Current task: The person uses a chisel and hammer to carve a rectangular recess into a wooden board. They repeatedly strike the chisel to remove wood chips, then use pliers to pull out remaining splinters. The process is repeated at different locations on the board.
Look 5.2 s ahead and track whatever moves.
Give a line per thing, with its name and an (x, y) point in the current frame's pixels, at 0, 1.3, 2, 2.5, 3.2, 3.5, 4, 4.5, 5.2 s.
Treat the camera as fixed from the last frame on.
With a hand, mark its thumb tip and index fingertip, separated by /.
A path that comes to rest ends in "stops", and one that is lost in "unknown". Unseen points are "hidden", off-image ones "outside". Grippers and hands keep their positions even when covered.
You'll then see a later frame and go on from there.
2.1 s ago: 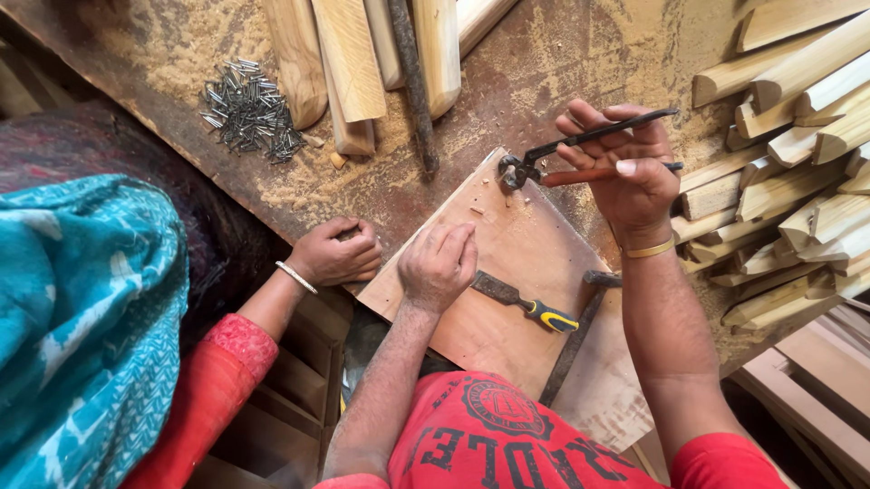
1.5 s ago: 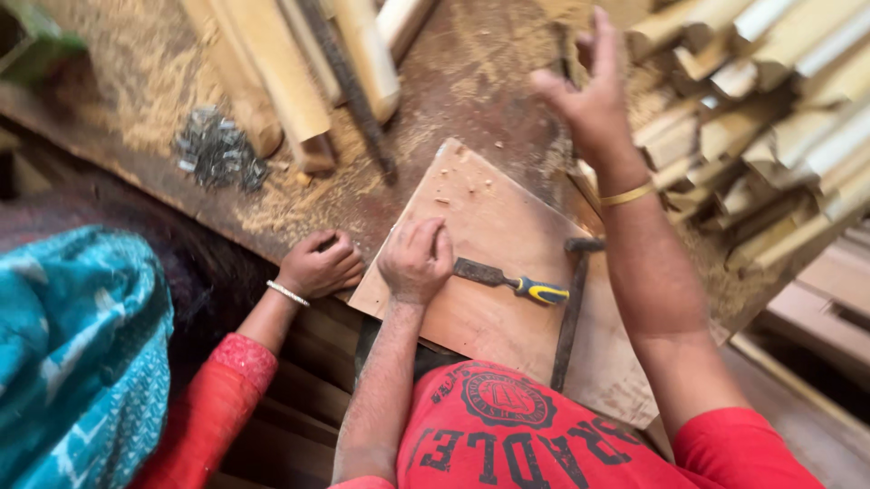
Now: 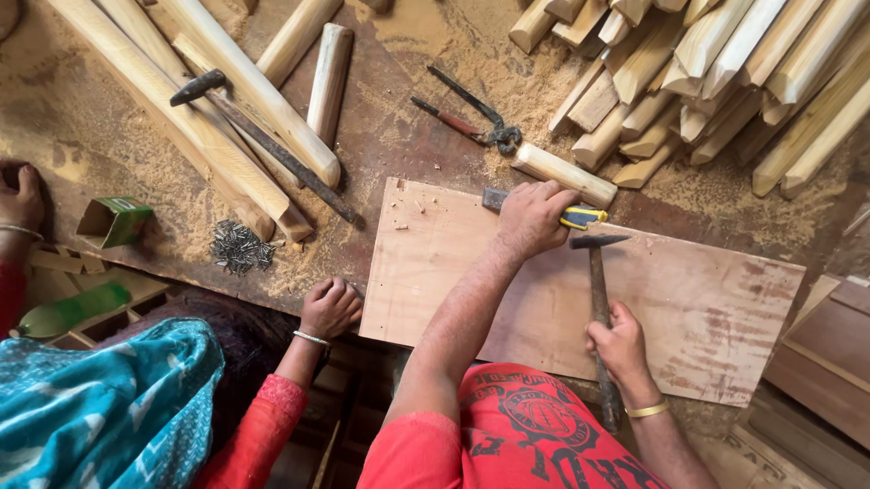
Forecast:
chisel with yellow and black handle: (544, 209) (550, 217) (548, 218) (544, 216) (535, 210) (533, 211) (532, 210) (530, 208) (403, 168)
cross-peen hammer with wooden handle: (601, 315) (625, 307) (703, 301) (619, 310) (618, 311) (609, 310) (666, 310) (614, 307) (595, 300)
left hand: (569, 213)/(578, 194) (589, 235)/(574, 215) (591, 236)/(571, 218) (586, 232)/(568, 215) (577, 228)/(557, 212) (575, 223)/(558, 209) (578, 221)/(563, 207) (572, 218)/(557, 203) (412, 157)/(392, 146)
right hand: (591, 323)/(594, 312) (611, 312)/(620, 308) (679, 313)/(675, 308) (641, 304)/(639, 309) (611, 306)/(609, 316) (598, 305)/(597, 315) (628, 296)/(623, 305) (593, 294)/(593, 305) (574, 289)/(577, 305)

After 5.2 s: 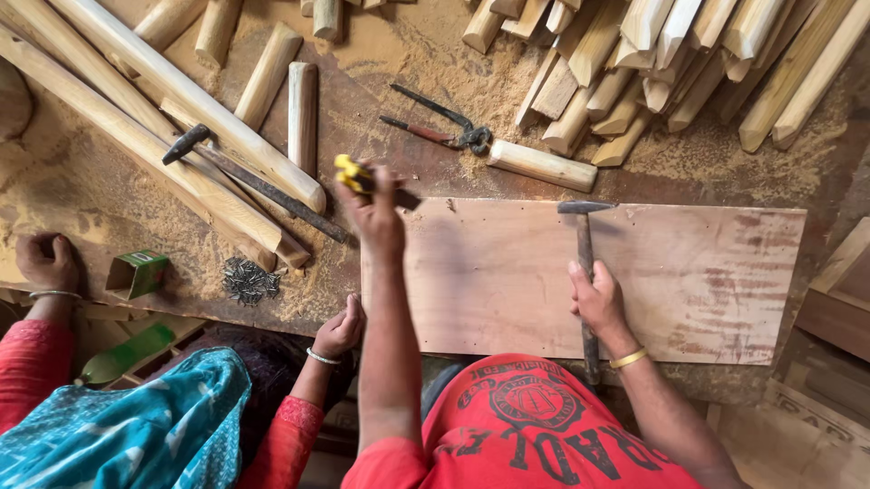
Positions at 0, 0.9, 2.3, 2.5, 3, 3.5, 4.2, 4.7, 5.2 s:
chisel with yellow and black handle: (377, 185) (391, 206) (393, 207) (392, 208) (391, 205) (400, 194) (400, 193) (407, 192) (452, 215)
cross-peen hammer with wooden handle: (587, 281) (596, 284) (555, 257) (554, 253) (527, 236) (456, 176) (464, 152) (377, 153) (476, 189)
left hand: (384, 173)/(366, 165) (367, 183)/(371, 196) (374, 188)/(377, 196) (373, 188)/(377, 197) (376, 183)/(379, 191) (400, 161)/(399, 160) (398, 162)/(393, 161) (401, 158)/(402, 167) (456, 196)/(449, 203)
right hand: (574, 272)/(580, 286) (582, 273)/(586, 286) (538, 256)/(550, 247) (534, 254)/(548, 241) (501, 236)/(510, 216) (431, 195)/(373, 179) (413, 183)/(357, 159) (382, 185)/(336, 150) (465, 192)/(453, 146)

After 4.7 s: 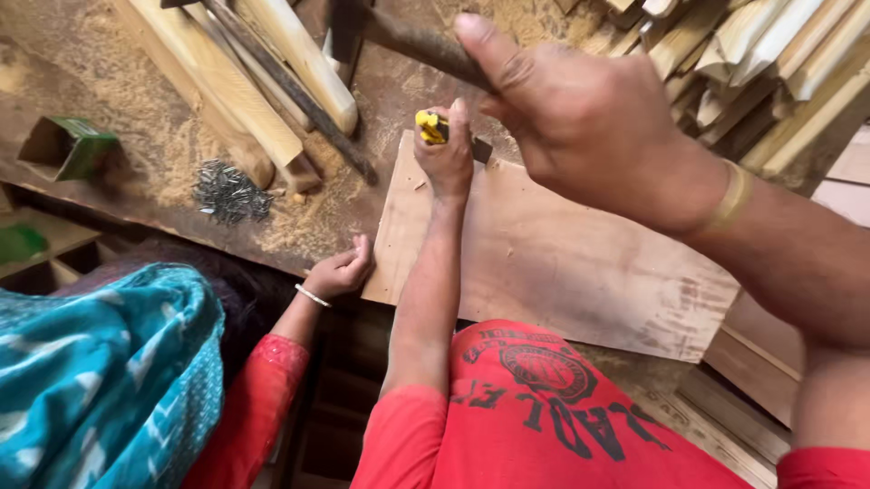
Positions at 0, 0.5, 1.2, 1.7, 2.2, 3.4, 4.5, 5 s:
chisel with yellow and black handle: (453, 139) (497, 175) (450, 143) (449, 140) (447, 138) (451, 139) (524, 280) (565, 235)
cross-peen hammer with wooden handle: (523, 79) (584, 151) (628, 163) (573, 136) (559, 105) (521, 110) (581, 297) (568, 307)
left hand: (459, 99)/(454, 110) (509, 156)/(497, 162) (444, 112)/(440, 125) (446, 109)/(438, 118) (450, 110)/(448, 115) (440, 99)/(442, 115) (548, 308)/(551, 290) (623, 260)/(618, 232)
right hand: (513, 117)/(473, 60) (570, 152)/(575, 99) (609, 175)/(627, 129) (537, 152)/(521, 85) (464, 109)/(444, 55) (496, 127)/(481, 64) (567, 280)/(567, 273) (555, 276)/(573, 262)

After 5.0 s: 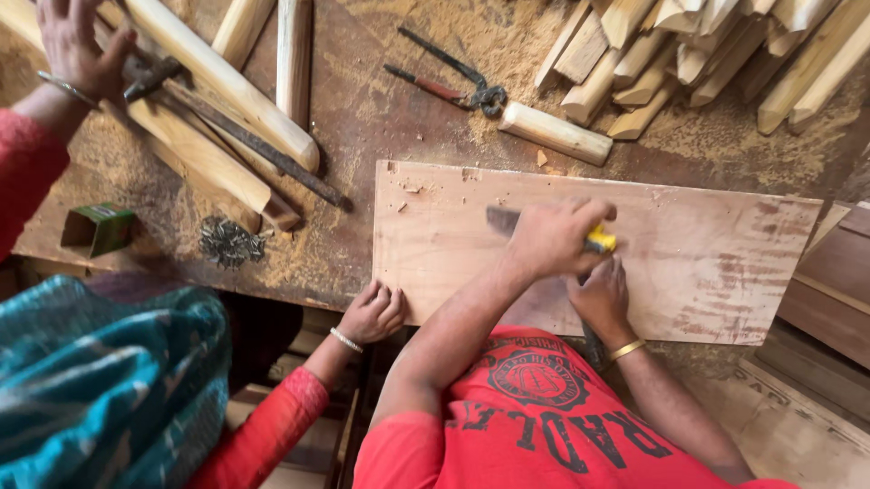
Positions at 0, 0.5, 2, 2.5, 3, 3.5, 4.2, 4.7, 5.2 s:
chisel with yellow and black handle: (551, 230) (544, 190) (537, 165) (534, 167) (533, 176) (530, 174) (524, 174) (522, 183) (517, 188)
cross-peen hammer with wooden handle: (585, 299) (589, 280) (686, 189) (706, 183) (696, 211) (669, 226) (649, 224) (675, 234) (655, 250)
left hand: (616, 247)/(608, 218) (598, 189)/(599, 163) (579, 153)/(566, 142) (576, 162)/(562, 151) (577, 173)/(565, 160) (575, 172)/(561, 159) (570, 172)/(554, 162) (569, 184)/(557, 168) (563, 196)/(551, 181)
right hand: (566, 267)/(584, 250) (571, 273)/(580, 270) (681, 174)/(693, 138) (676, 178)/(691, 144) (669, 205)/(683, 172) (651, 215)/(661, 178) (654, 206)/(669, 173) (648, 219)/(658, 202) (637, 229)/(653, 204)

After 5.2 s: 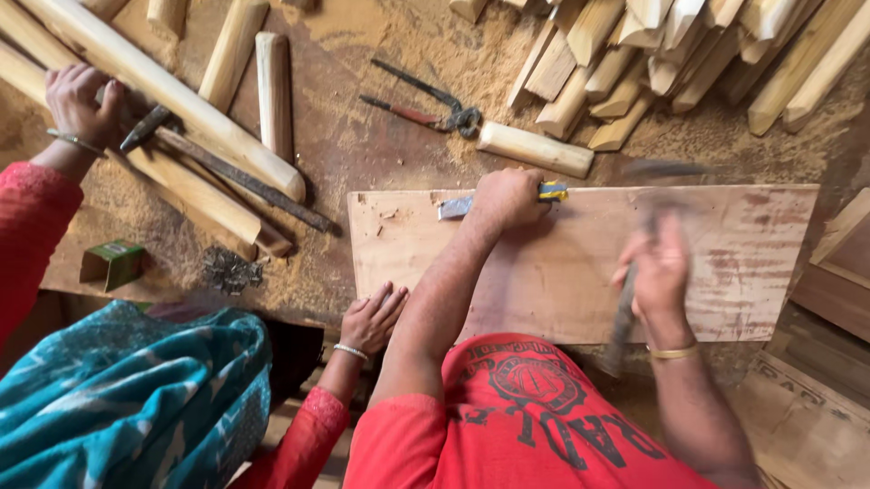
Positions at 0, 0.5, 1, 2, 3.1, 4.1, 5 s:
pincers with red and black handles: (428, 103) (428, 103) (428, 103) (428, 103) (483, 173) (120, 272) (449, 195)
chisel with yellow and black handle: (503, 200) (500, 202) (479, 212) (398, 203) (402, 241) hidden (405, 236)
cross-peen hammer with wooden handle: (636, 261) (627, 284) (644, 299) (567, 302) stops
left hand: (548, 206)/(537, 191) (561, 202)/(529, 189) (535, 199)/(518, 195) (407, 200)/(384, 190) (385, 214)/(383, 215) (371, 234)/(369, 234) (392, 208)/(387, 213)
right hand: (623, 238)/(640, 211) (620, 260)/(633, 232) (632, 277)/(642, 256) (445, 151)/(454, 106) (493, 183)/(489, 133) (476, 206)/(461, 180) (473, 205)/(456, 182)

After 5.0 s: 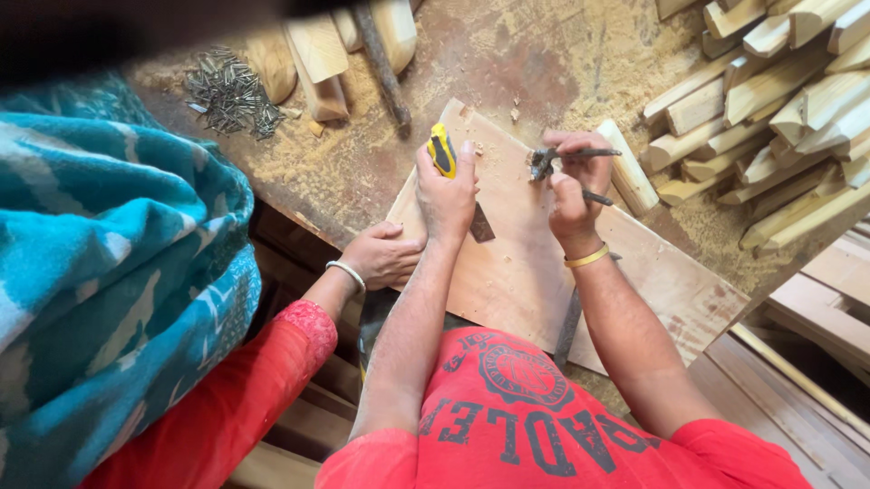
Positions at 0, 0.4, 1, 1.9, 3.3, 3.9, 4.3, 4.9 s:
pincers with red and black handles: (571, 167) (581, 157) (593, 31) stops
chisel with yellow and black handle: (458, 181) (460, 187) (448, 186) (626, 264) (633, 239) (628, 235) (623, 230) (631, 229)
cross-peen hammer with wooden handle: (572, 315) (572, 315) (572, 315) (580, 350) (693, 350) (735, 395) (672, 342) (658, 338)
left hand: (469, 144)/(447, 145) (470, 151)/(438, 144) (456, 149)/(435, 150) (654, 292)/(674, 274) (668, 258)/(664, 248) (661, 255)/(659, 245) (656, 248)/(662, 238) (667, 246)/(669, 236)
right hand: (557, 188)/(563, 157) (584, 148)/(590, 128) (661, 66)/(643, 49) (538, 338)/(543, 323) (642, 343)/(638, 343) (693, 383)/(671, 377) (633, 341)/(618, 351) (618, 328)/(604, 336)

